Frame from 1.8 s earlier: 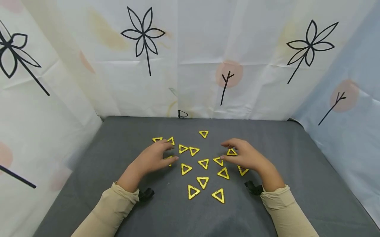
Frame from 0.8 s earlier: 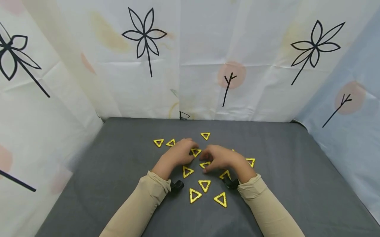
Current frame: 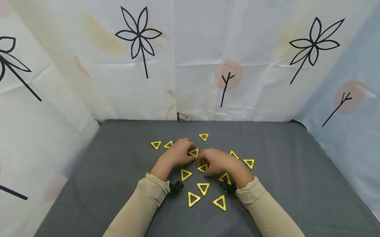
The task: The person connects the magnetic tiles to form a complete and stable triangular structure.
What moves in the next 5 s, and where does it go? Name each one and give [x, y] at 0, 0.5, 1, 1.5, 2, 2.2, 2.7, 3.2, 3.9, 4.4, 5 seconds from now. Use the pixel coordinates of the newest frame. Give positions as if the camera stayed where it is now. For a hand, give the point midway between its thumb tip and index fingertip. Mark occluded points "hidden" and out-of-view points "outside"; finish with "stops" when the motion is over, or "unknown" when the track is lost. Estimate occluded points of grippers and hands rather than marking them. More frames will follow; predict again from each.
yellow triangular magnetic tile: [194, 153] [194, 153] [196, 153] [197, 154] [198, 154] [198, 154] [198, 154] [198, 154] [199, 155] stops
yellow and red triangular magnetic tile: [203, 168] [208, 158] [212, 157] [212, 157] [212, 157] [213, 157] [210, 153] [211, 153] [212, 151] [210, 149] [206, 152]
right hand: [200, 173] [206, 161] [211, 155] [212, 155] [213, 160] [213, 161] [211, 157] [210, 154] [211, 153] [207, 151] [204, 155]

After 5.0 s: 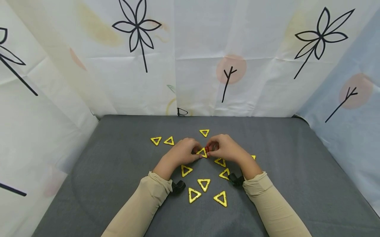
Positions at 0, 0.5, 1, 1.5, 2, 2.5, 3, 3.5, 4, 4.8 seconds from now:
yellow triangular magnetic tile: hidden hidden [182, 148] [182, 149] [182, 149] [184, 147] [188, 147] [197, 150] [201, 150] [202, 151]
left hand: [202, 156] [201, 154] [187, 148] [181, 151] [184, 151] [185, 150] [189, 149] [198, 151] stops

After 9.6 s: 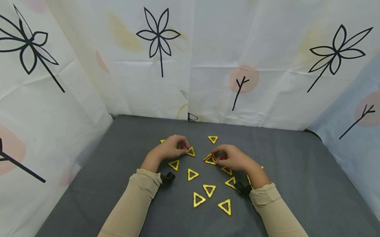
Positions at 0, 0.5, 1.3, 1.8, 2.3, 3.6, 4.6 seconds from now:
yellow triangular magnetic tile: [191, 152] [200, 158] [206, 160] [210, 161] stops
left hand: [188, 152] [197, 157] [202, 160] [206, 160] stops

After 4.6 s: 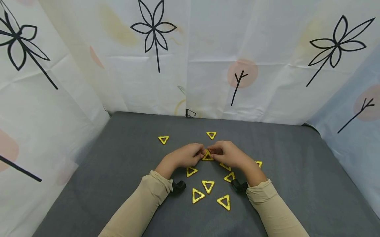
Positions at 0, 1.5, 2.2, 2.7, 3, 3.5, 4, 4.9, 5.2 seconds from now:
left hand: [204, 156] [205, 159] [205, 158] [205, 158] [205, 158] [203, 156] [202, 154] [191, 160] [188, 168]
right hand: [209, 154] [209, 153] [208, 153] [209, 153] [209, 154] [209, 152] [212, 152] [217, 157] [220, 162]

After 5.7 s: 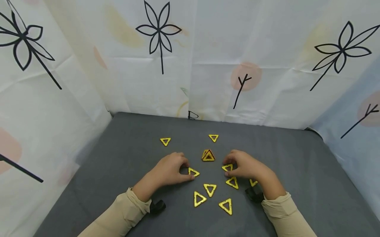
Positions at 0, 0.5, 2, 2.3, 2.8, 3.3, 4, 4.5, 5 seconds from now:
yellow triangular magnetic tile: [193, 173] [194, 173] [195, 172] [198, 172] [203, 173] stops
yellow and red triangular magnetic tile: [228, 168] [228, 169] [218, 167] [215, 166] [212, 168] [209, 171] stops
left hand: [190, 175] [191, 175] [194, 174] [196, 173] [202, 175] [203, 176] [188, 163] [175, 163] [178, 166]
right hand: [223, 171] [224, 172] [215, 170] [212, 170] [209, 171] [207, 173] stops

